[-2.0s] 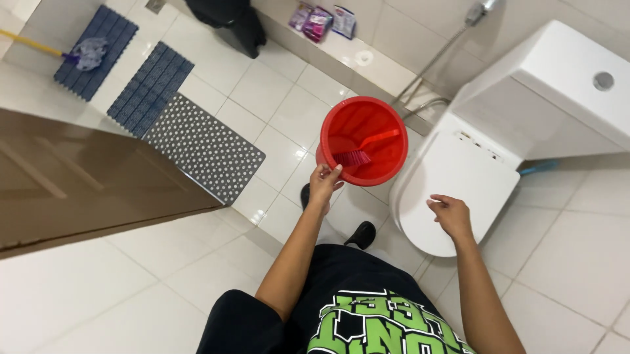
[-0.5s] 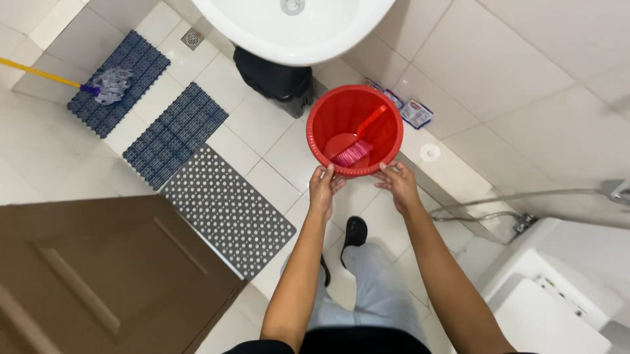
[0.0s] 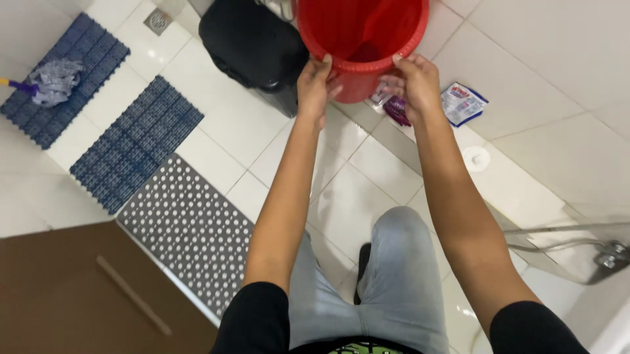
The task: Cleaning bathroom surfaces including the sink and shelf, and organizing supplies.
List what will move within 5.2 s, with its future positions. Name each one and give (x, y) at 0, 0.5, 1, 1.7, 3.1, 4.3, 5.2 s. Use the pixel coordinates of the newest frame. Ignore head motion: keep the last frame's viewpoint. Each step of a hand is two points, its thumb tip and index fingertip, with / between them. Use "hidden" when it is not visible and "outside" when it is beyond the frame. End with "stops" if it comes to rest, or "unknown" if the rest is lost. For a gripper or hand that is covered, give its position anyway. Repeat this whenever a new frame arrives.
red plastic bucket with brush: (362, 34) (342, 38) (337, 41) (340, 27) (326, 30) stops
light purple sachet: (380, 96) (380, 96) (380, 96) (383, 77) (374, 92) (383, 90) (380, 82)
pink Calla sachet: (398, 109) (398, 109) (398, 109) (398, 109) (406, 112) (411, 112) (397, 94)
left hand: (326, 59)/(328, 67) (314, 73)/(318, 83) (312, 75)/(315, 85) (328, 60)/(322, 71) (386, 108)/(372, 100) (396, 104)/(384, 99) (396, 105)/(383, 88)
right hand: (398, 55)/(398, 60) (379, 69)/(378, 70) (373, 67)/(374, 69) (373, 101)/(374, 92) (410, 118)/(410, 120) (409, 121)/(407, 125) (423, 111)/(430, 113)

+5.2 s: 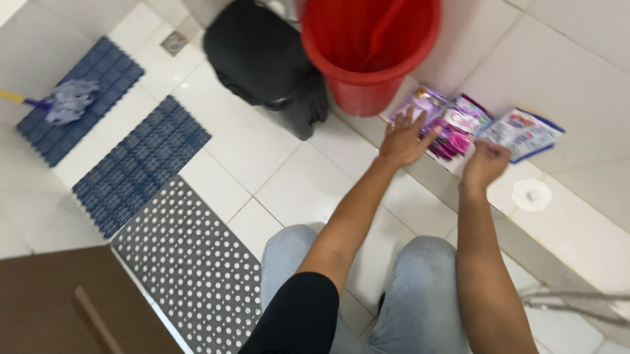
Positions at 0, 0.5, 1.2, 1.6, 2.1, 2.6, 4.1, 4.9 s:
light purple sachet: (419, 104) (404, 98) stops
left hand: (439, 133)/(423, 112) (361, 122)/(353, 118) (100, 209)/(135, 206) outside outside outside (278, 209)/(271, 210) outside
right hand: (474, 140)/(483, 143) (486, 183)/(487, 202) (430, 162)/(450, 146) (329, 242)/(363, 259) (215, 193)/(230, 201) (109, 84)/(122, 88) outside outside

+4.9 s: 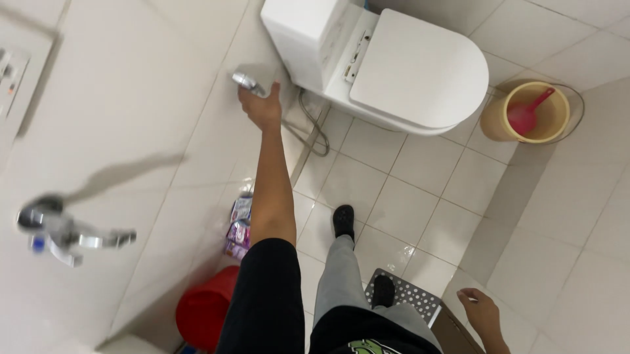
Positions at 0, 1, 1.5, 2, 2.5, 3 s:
chrome bidet sprayer: (250, 84) (297, 228) outside outside outside outside
left hand: (280, 81)/(240, 82) (313, 214)/(311, 224) outside outside outside outside
right hand: (459, 292)/(461, 292) (425, 230)/(426, 225) outside outside outside outside

